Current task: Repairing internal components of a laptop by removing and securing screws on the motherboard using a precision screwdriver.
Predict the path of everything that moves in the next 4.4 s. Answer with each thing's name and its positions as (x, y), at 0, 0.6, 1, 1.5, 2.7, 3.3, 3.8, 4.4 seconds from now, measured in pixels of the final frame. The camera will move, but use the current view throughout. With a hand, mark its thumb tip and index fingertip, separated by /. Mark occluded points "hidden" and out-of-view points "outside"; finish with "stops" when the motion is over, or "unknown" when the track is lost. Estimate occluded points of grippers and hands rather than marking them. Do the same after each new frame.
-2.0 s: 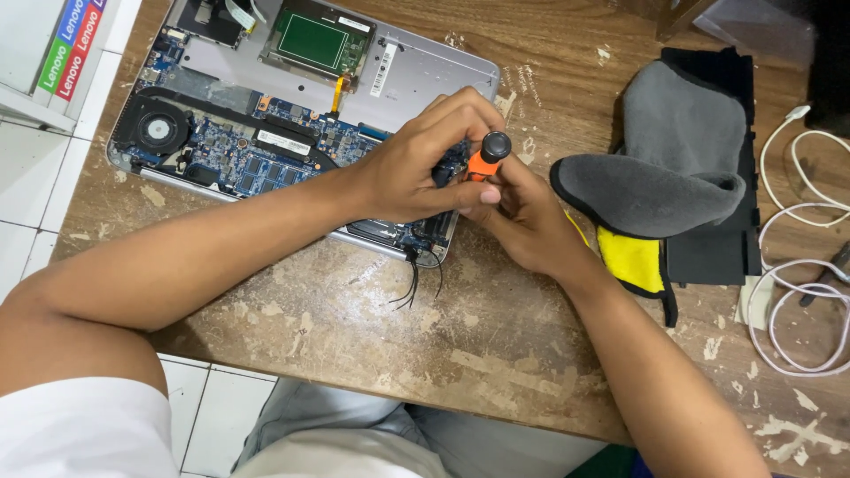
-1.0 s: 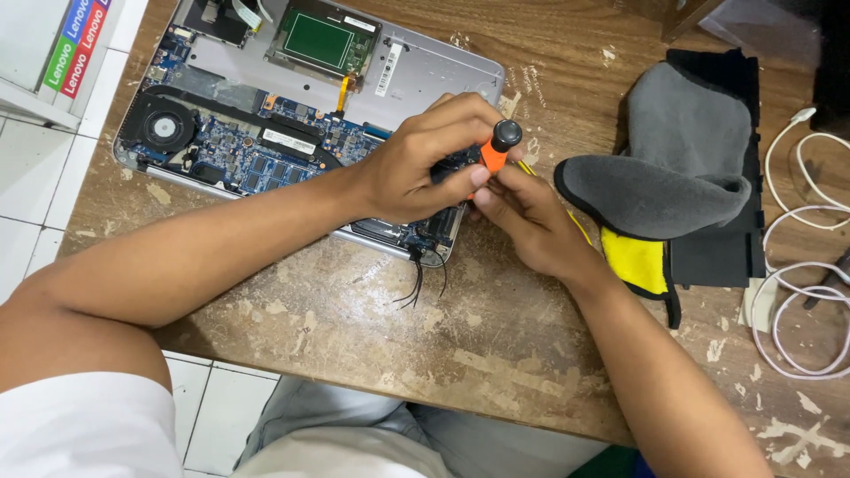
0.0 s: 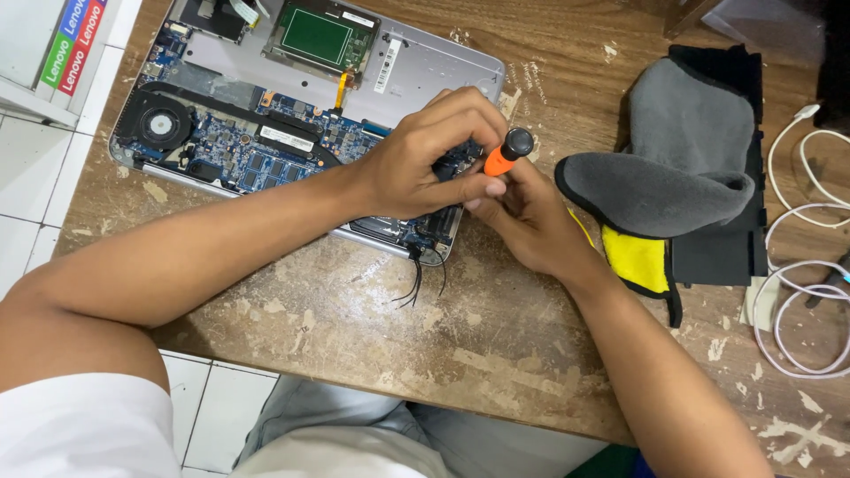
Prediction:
left hand: (507, 186)/(494, 161) (488, 168)/(510, 161) (505, 204)/(484, 161) (509, 194)/(487, 168) (494, 174)/(502, 157) (479, 175)/(509, 151) (501, 198)/(490, 160) (505, 195)/(485, 164)
right hand: (475, 200)/(467, 175) (472, 201)/(460, 184) (478, 192)/(454, 188) (474, 202)/(465, 155) (472, 200)/(454, 190) (475, 194)/(475, 203) (473, 194)/(461, 190) (472, 203)/(464, 177)

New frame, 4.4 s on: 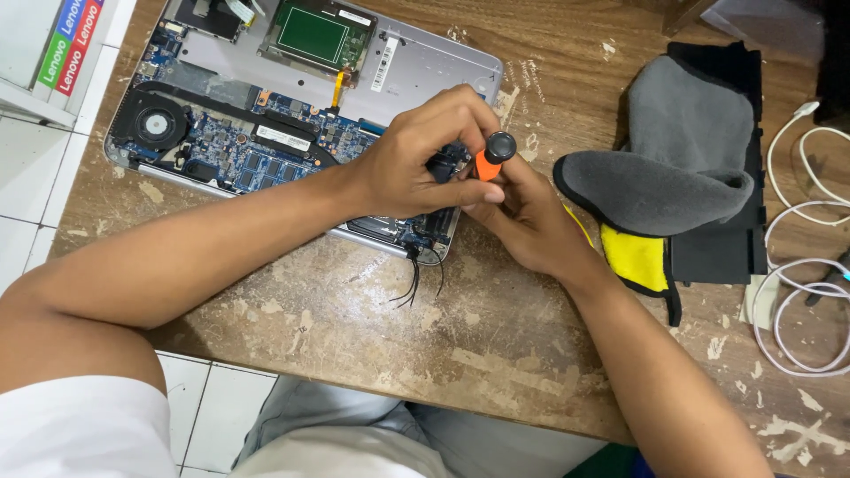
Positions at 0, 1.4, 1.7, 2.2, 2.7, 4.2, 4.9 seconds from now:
left hand: (503, 194)/(482, 163) (503, 198)/(474, 169) (486, 181)/(505, 158) (501, 193)/(484, 167) (503, 188)/(491, 170) (501, 208)/(495, 166) (481, 177)/(511, 168)
right hand: (470, 202)/(462, 176) (472, 198)/(462, 169) (475, 192)/(456, 187) (465, 204)/(459, 184) (471, 204)/(458, 181) (475, 199)/(454, 187) (469, 191)/(448, 188)

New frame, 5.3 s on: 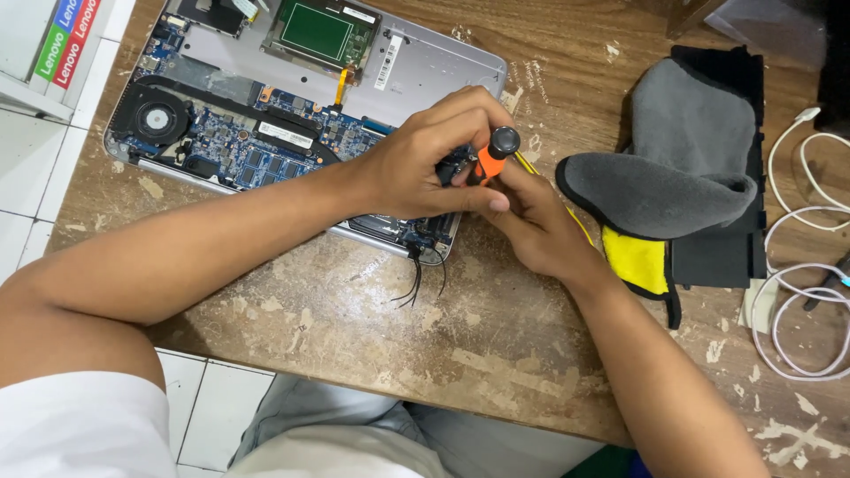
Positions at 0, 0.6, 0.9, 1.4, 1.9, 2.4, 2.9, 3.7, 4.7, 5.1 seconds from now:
left hand: (504, 205)/(474, 164) (506, 207)/(483, 166) (501, 177)/(507, 175) (497, 186)/(525, 156) (507, 215)/(482, 173) (507, 215)/(483, 176) (509, 203)/(481, 172) (504, 205)/(464, 172) (494, 181)/(511, 171) (497, 214)/(499, 161)
right hand: (474, 193)/(459, 186) (476, 196)/(462, 187) (469, 199)/(459, 208) (462, 199)/(454, 205) (462, 200)/(451, 193) (461, 199)/(447, 193) (465, 199)/(451, 193) (466, 201)/(449, 178) stops

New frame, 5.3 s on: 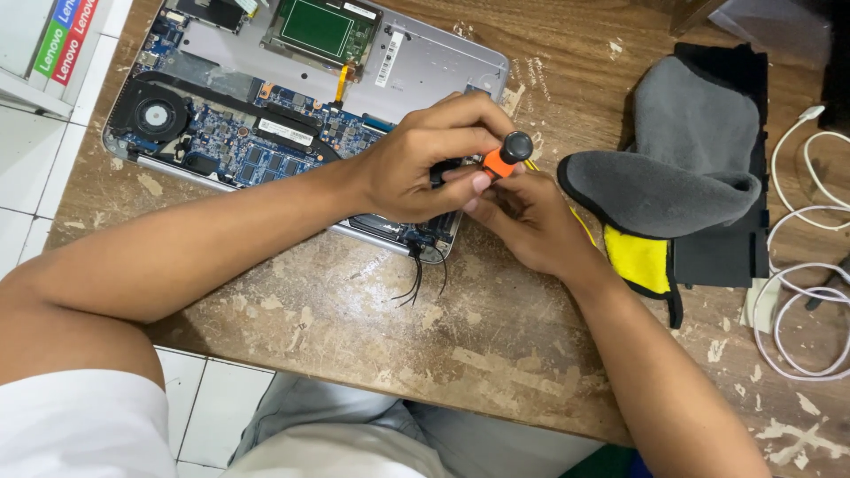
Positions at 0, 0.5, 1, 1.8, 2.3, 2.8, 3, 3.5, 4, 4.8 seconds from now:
orange and black precision screwdriver: (497, 165) (492, 167) (486, 173) (490, 170) (487, 172) (489, 165) (488, 166) (479, 171) stops
left hand: (491, 175)/(515, 165) (499, 199)/(528, 144) (507, 211)/(479, 173) (488, 183)/(520, 148) (501, 212)/(506, 139) (508, 205)/(469, 157) (492, 200)/(521, 133) (501, 213)/(498, 152) (506, 202)/(473, 166) (502, 214)/(495, 161)
right hand: (464, 201)/(446, 175) (466, 202)/(446, 187) (462, 203)/(453, 194) (465, 203)/(445, 178) (467, 206)/(449, 178) (468, 201)/(449, 177) (466, 204)/(445, 177) (467, 203)/(449, 181) (463, 196)/(450, 192) (465, 205)/(448, 175)

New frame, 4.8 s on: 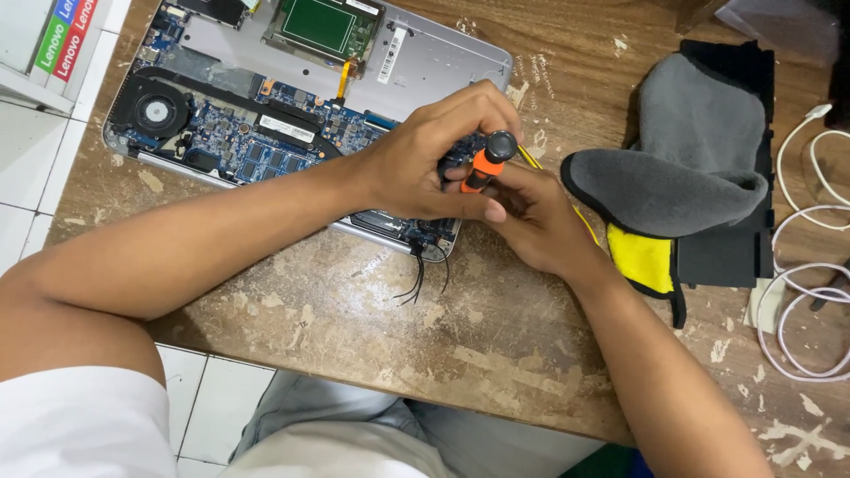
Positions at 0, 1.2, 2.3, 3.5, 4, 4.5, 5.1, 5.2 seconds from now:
orange and black precision screwdriver: (485, 166) (493, 159) (495, 157) (498, 156) (495, 150) (514, 155) (574, 134) (579, 135)
left hand: (505, 212)/(499, 158) (499, 198)/(523, 135) (495, 193)/(526, 129) (496, 195)/(528, 124) (495, 187)/(529, 119) (494, 179)/(539, 95) (485, 175)/(518, 141) (481, 173)/(521, 136)
right hand: (468, 204)/(451, 173) (483, 191)/(454, 178) (482, 189)/(457, 179) (480, 191)/(469, 175) (483, 190)/(464, 175) (477, 186)/(467, 175) (520, 150)/(527, 144) (523, 147)/(533, 145)

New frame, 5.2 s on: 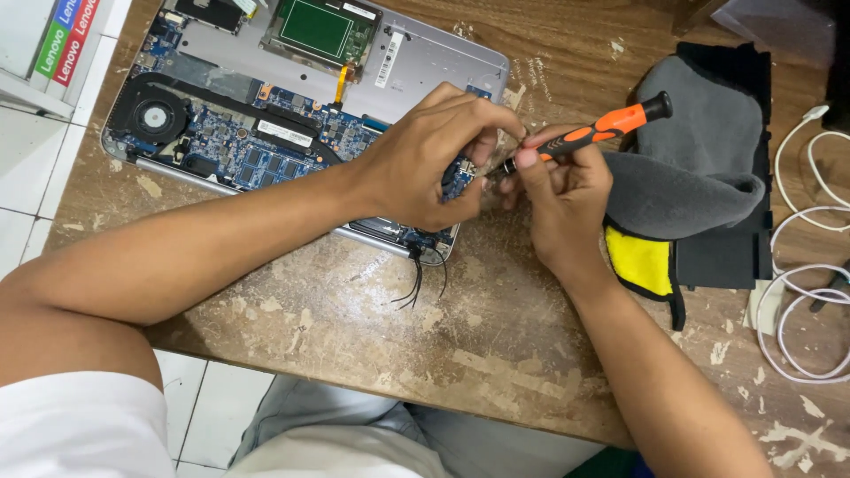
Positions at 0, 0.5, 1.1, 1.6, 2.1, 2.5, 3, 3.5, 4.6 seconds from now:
orange and black precision screwdriver: (576, 138) (578, 139) (577, 140) (588, 140) (576, 151) (543, 155) (535, 163) (513, 192) (452, 199)
left hand: (479, 177)/(519, 139) (480, 183)/(518, 151) (478, 181)/(514, 151) (458, 132)/(491, 100) (446, 156)/(476, 138) (441, 183)/(458, 183) (443, 183)/(448, 183) (430, 258)/(482, 173) (430, 272)/(483, 181)
right hand: (521, 151)/(531, 148) (522, 150)/(534, 145) (521, 152)/(532, 148) (531, 146)/(541, 147) (520, 159)/(530, 158) (490, 169)/(493, 168) (479, 138)/(492, 175) (455, 186)/(521, 151) (405, 201)/(454, 157)

